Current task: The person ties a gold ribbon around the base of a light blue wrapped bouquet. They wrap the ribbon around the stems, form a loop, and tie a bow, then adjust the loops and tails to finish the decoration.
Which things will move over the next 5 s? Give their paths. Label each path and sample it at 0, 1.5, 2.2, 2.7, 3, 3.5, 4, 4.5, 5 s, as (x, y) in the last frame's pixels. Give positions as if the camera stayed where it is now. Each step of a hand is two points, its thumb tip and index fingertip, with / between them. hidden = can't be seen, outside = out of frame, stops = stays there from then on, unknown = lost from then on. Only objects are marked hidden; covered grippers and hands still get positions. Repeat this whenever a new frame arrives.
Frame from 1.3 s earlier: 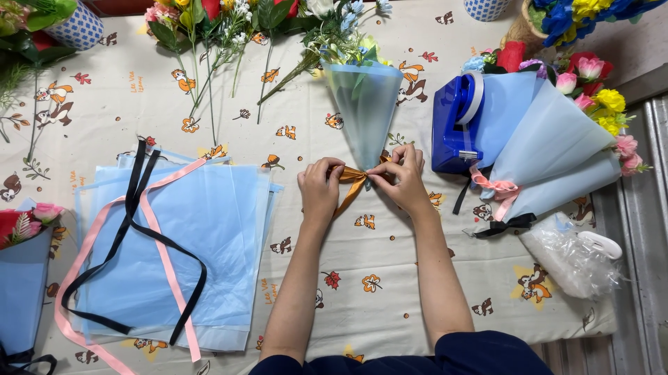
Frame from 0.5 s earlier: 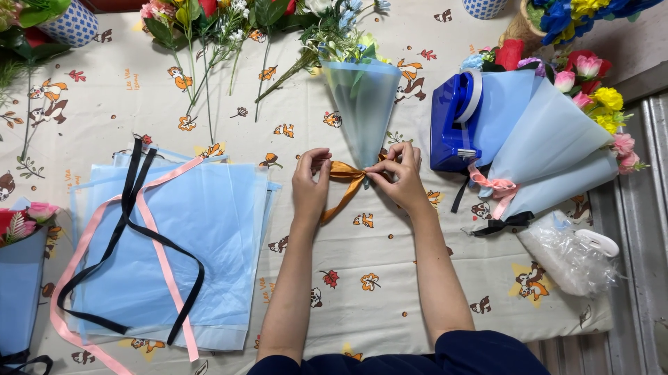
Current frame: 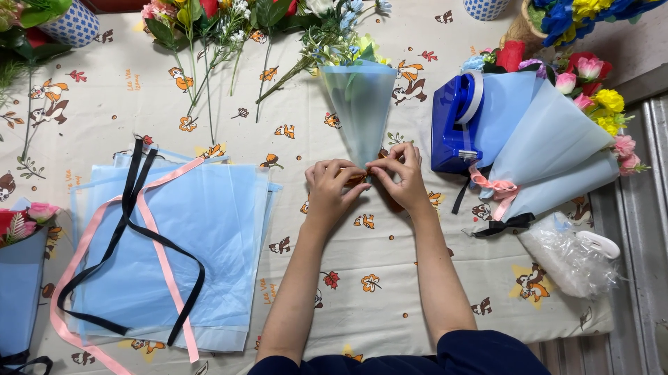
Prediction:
gold satin ribbon: (363, 175) (377, 172) (376, 171) (376, 172) (373, 172) (372, 172) (373, 171) (368, 173) (365, 173)
left hand: (369, 185)/(363, 173) (358, 176)/(366, 170) (357, 176)/(363, 171) (356, 176)/(363, 170) (357, 175)/(364, 170) (357, 175)/(363, 170) (357, 174)/(363, 171) (350, 170)/(359, 167) (354, 175)/(346, 170)
right hand: (372, 167)/(370, 163) (383, 162)/(393, 140) (401, 153)/(409, 137) (400, 170)/(392, 175) (380, 174)/(378, 170) (373, 186)/(376, 179) (375, 199)/(377, 192) (370, 175)/(385, 185) (370, 174)/(387, 185)

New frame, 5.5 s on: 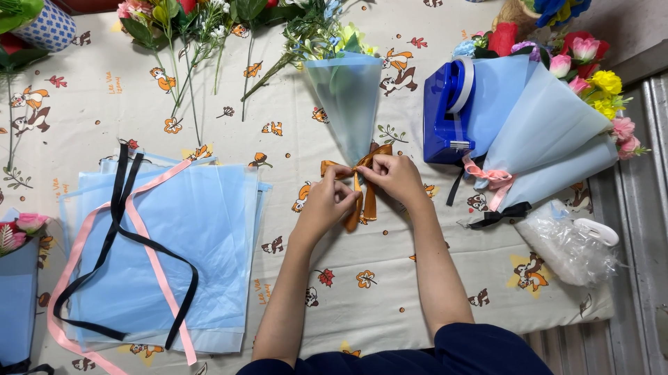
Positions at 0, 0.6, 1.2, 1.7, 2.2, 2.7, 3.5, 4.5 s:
left hand: (359, 195)/(350, 176) (346, 178)/(339, 191) (354, 185)/(343, 195) (338, 171)/(336, 186) (330, 173)/(323, 163) (327, 176)/(319, 161) (329, 172)/(334, 161) (327, 167)/(325, 169)
right hand: (361, 169)/(379, 179) (366, 158)/(380, 179) (366, 175)/(368, 174) (366, 165)/(377, 180) (372, 161)/(380, 182) (354, 171)/(351, 174) (385, 146)/(378, 131) (366, 161)/(374, 162)

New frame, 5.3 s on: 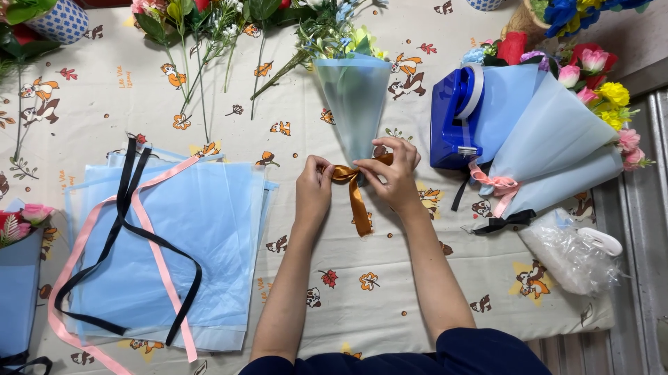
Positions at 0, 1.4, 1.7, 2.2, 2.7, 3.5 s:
left hand: (331, 165)/(329, 169) (330, 164)/(329, 160) (352, 184)/(344, 172) (342, 178)/(345, 171) (364, 182)/(357, 167) (358, 170)/(358, 173)
right hand: (358, 166)/(358, 163) (386, 152)/(379, 151) (375, 157)/(383, 171) (365, 169)/(372, 164) (368, 166)/(371, 166) (371, 171)/(373, 175)

